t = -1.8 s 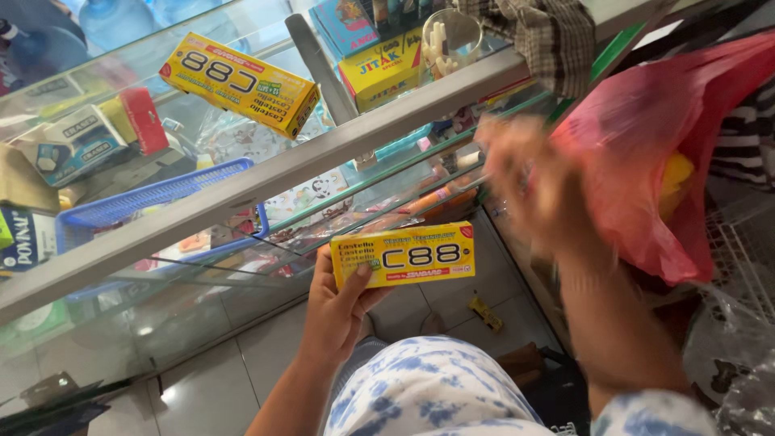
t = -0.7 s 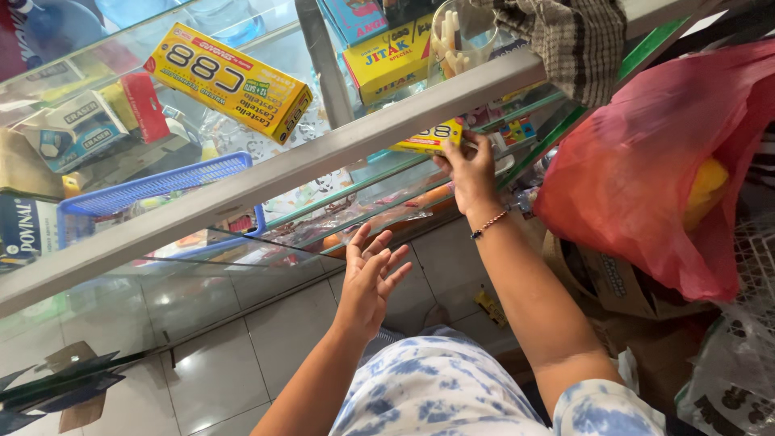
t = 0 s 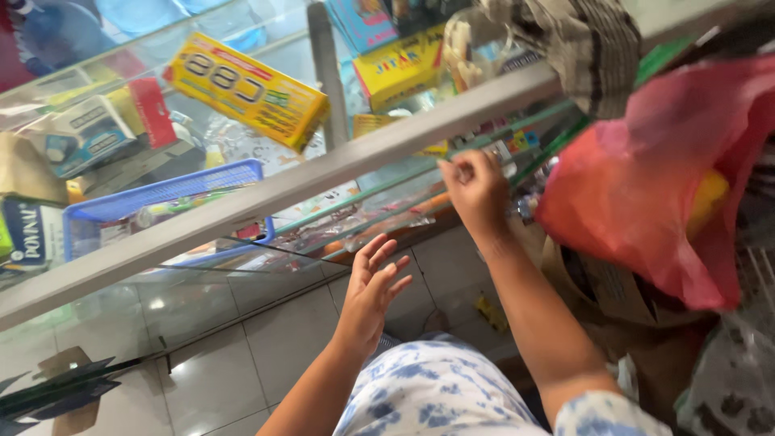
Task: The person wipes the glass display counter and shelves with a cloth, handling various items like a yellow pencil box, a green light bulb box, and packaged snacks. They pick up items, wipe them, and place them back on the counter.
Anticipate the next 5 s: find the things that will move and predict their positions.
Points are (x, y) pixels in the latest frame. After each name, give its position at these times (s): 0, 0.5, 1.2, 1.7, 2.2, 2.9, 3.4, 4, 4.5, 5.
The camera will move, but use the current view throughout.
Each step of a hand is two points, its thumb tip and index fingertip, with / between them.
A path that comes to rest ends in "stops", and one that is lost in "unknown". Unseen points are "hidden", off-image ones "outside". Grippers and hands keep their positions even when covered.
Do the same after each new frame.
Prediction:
yellow C88 pencil box: (246, 91) (246, 91) (212, 97) (245, 220) (340, 320) (425, 334) (462, 387) (493, 395) (510, 376) (483, 394)
brown checked cloth: (584, 48) (530, 5) (244, 76) (314, 190) (454, 232) (418, 321) (492, 319) (538, 330) (569, 323) (525, 339)
left hand: (390, 268)/(385, 238) (367, 296)/(373, 261) (301, 322)/(312, 282) (207, 264)/(274, 250) (274, 323)/(342, 281) (398, 342)/(427, 311) (443, 370)/(468, 344) (469, 383)/(492, 356) (514, 433)/(500, 351) (471, 375)/(497, 407)
right hand: (442, 162)/(457, 161) (534, 35)/outside (264, 154)/(260, 65) (312, 275)/(294, 187) (430, 305)/(456, 280) (412, 376)/(418, 337) (475, 389)/(491, 343) (538, 348)/(540, 314) (589, 347)/(590, 309) (524, 394)/(542, 358)

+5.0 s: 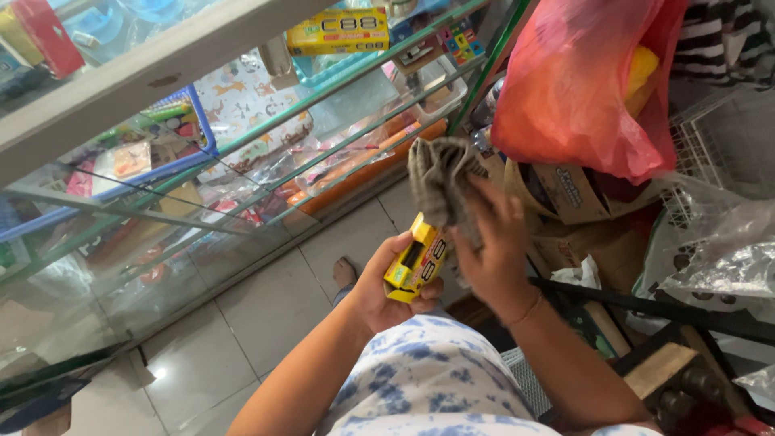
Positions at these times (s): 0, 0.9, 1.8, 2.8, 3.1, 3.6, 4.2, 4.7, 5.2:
yellow C88 pencil box: (419, 257) (390, 201) (254, 229) (169, 62) (192, 62) (240, 70) (293, 114) (379, 142) (387, 89)
brown checked cloth: (446, 184) (400, 260) outside outside stops
left hand: (404, 237)/(430, 260) (364, 208)/(414, 205) (187, 233)/(278, 193) (76, 97)/(13, 25) (104, 102)/(44, 38) (160, 111)/(120, 59) (203, 122)/(186, 71) (320, 145)/(313, 115) (326, 115)/(280, 84)
right hand: (450, 236)/(460, 194) (426, 295)/(401, 270) (233, 20)/outside (295, 42)/(287, 2) (320, 28)/outside (361, 26)/outside (372, 153)/(380, 93) (439, 138)/(444, 92) (431, 91)/(437, 61)

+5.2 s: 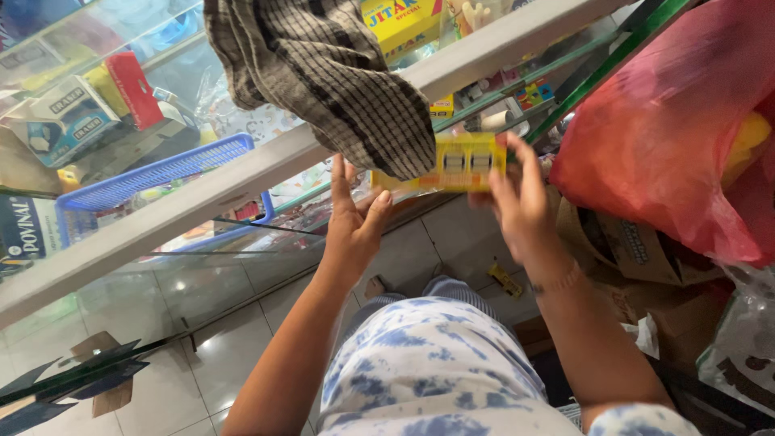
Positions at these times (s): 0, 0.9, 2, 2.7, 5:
yellow C88 pencil box: (446, 163) (434, 88) hidden (387, 74) (387, 74)
brown checked cloth: (317, 79) (317, 79) (235, 54) (101, 132) outside
left hand: (382, 196)/(337, 157) (405, 225)/(383, 180) (297, 322)/(283, 283) (102, 382)/(78, 355) (294, 171)/(285, 146)
right hand: (494, 176)/(503, 139) (430, 101)/(453, 81) (226, 104)/(193, 12) (149, 197)/(133, 169) outside

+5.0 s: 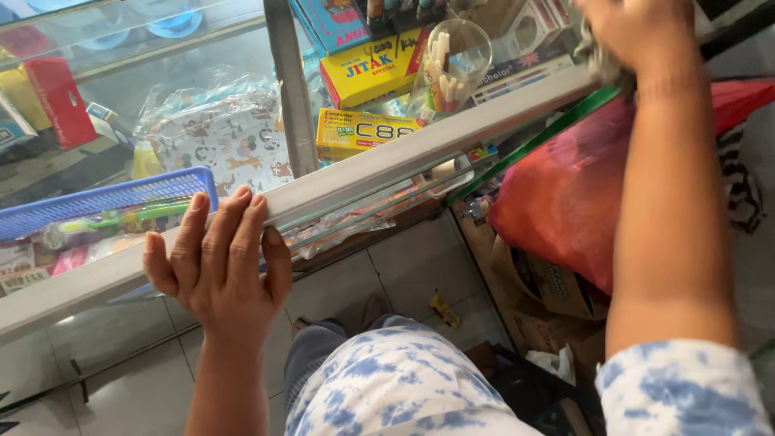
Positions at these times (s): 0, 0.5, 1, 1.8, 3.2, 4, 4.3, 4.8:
brown checked cloth: (602, 51) (521, 60) (420, 75) outside outside outside outside outside
left hand: (267, 227)/(261, 201) (278, 221)/(267, 190) (180, 344)/(176, 339) outside outside outside outside outside
right hand: (601, 18)/outside (544, 82)/(563, 42) (451, 105)/(462, 81) outside outside outside outside (41, 238)/outside

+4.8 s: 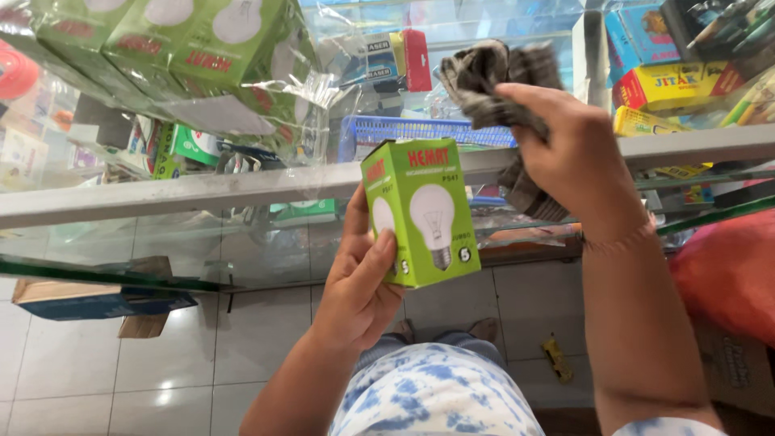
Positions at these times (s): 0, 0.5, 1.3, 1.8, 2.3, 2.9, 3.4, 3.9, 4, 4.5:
brown checked cloth: (509, 103) (461, 166) (463, 252) (478, 227) (512, 247) (481, 255) (506, 269) (492, 270) (496, 264) (486, 267)
green light bulb box: (421, 212) (442, 248) (432, 297) (461, 298) (443, 262) (420, 246) (446, 274) (421, 261) (425, 272) (427, 257)
left hand: (385, 240)/(376, 178) (436, 259)/(411, 184) (465, 322)/(456, 233) (463, 325)/(452, 248) (425, 287)/(432, 225) (407, 250)/(406, 195) (436, 302)/(437, 217) (420, 283)/(424, 209) (422, 289)/(425, 206) (402, 253)/(412, 184)
right hand: (525, 136)/(516, 96) (512, 215)/(495, 169) (532, 275)/(505, 256) (507, 282)/(474, 259) (516, 276)/(523, 228) (474, 310)/(457, 284) (488, 332)/(482, 298) (488, 319)/(482, 283) (495, 310)/(488, 271) (476, 331)/(464, 303)

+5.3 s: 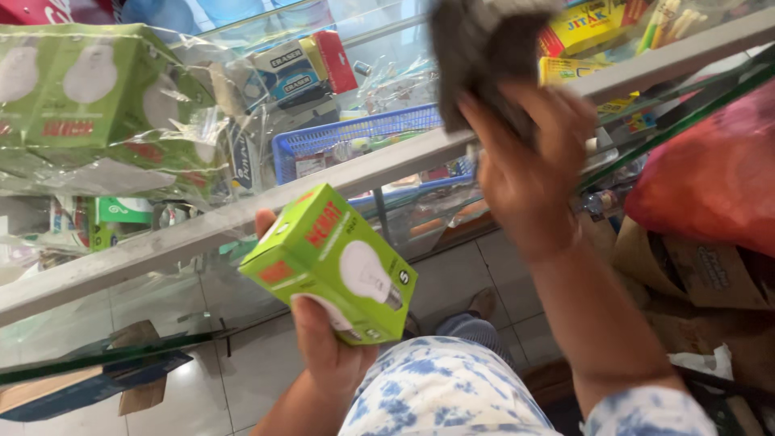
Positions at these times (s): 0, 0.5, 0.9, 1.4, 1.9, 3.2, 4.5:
brown checked cloth: (484, 58) (469, 86) stops
green light bulb box: (331, 266) (357, 251) (518, 248) (518, 230) (485, 253) (524, 138) hidden
left hand: (298, 295)/(268, 219) (381, 290)/(281, 225) (517, 306)/(474, 234) (544, 267)/(467, 186) (524, 283)/(419, 195) (560, 259)/(553, 212) (423, 258)/(407, 238)
right hand: (477, 127)/(455, 112) (439, 215)/(437, 163) (543, 283)/(560, 231) (539, 207)/(533, 189) (482, 156)/(479, 150) (530, 138)/(539, 115) (480, 120)/(476, 52)

